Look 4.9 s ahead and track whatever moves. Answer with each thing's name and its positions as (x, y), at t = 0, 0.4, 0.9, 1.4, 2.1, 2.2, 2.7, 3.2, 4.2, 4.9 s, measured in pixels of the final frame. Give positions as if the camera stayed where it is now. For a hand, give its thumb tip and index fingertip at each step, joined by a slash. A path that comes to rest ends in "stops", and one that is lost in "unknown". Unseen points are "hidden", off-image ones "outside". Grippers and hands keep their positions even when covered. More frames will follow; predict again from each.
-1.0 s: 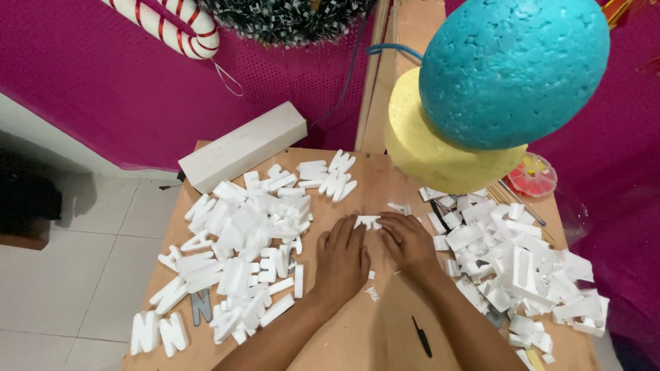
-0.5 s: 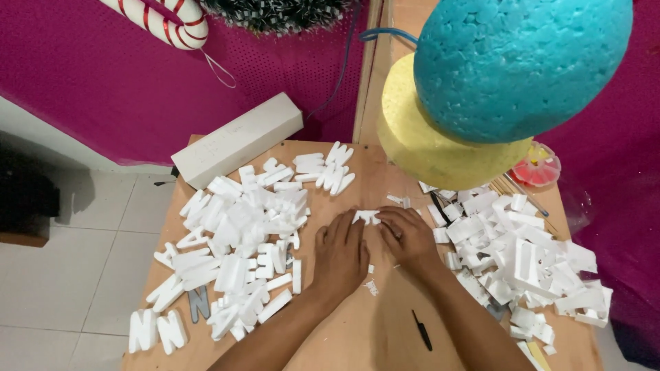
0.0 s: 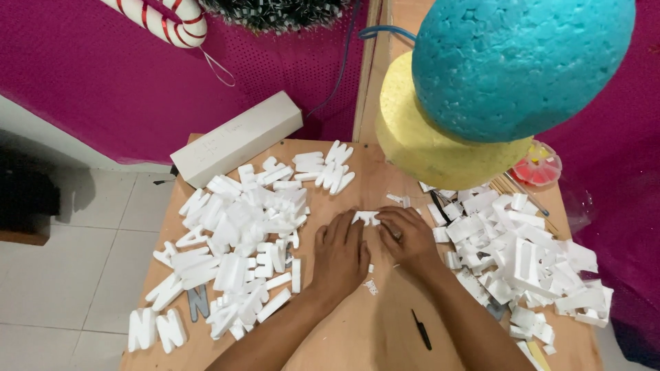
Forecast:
left hand: (364, 246)/(363, 223) (365, 247)/(356, 215) (365, 247)/(355, 210) (364, 246)/(355, 210) (366, 247)/(355, 210) (365, 247)/(355, 211) (364, 247)/(354, 210) (365, 247)/(354, 210) (364, 248)/(354, 210) (366, 249)/(359, 220)

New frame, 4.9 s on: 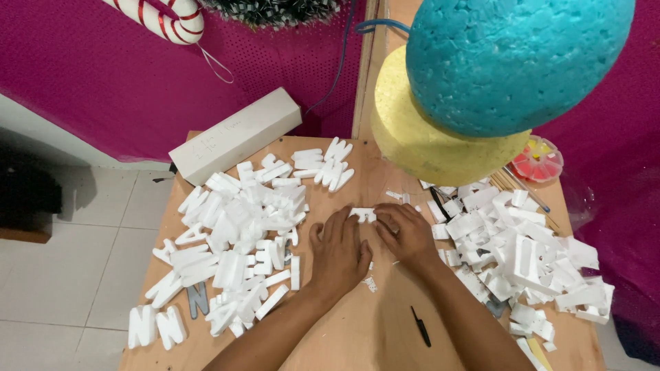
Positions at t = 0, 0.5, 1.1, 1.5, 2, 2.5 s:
white foam letter E: (363, 214) (364, 213) (362, 211) (363, 209) (387, 190) (404, 258)
left hand: (365, 246)/(358, 218) (364, 246)/(358, 218) (365, 245)/(359, 216) (365, 245)/(358, 215) (363, 245)/(357, 205) (368, 280)/(368, 258)
right hand: (376, 223)/(373, 213) (375, 221)/(373, 211) (374, 218)/(374, 209) (374, 216)/(374, 206) (396, 207)/(401, 194) (421, 271)/(429, 252)

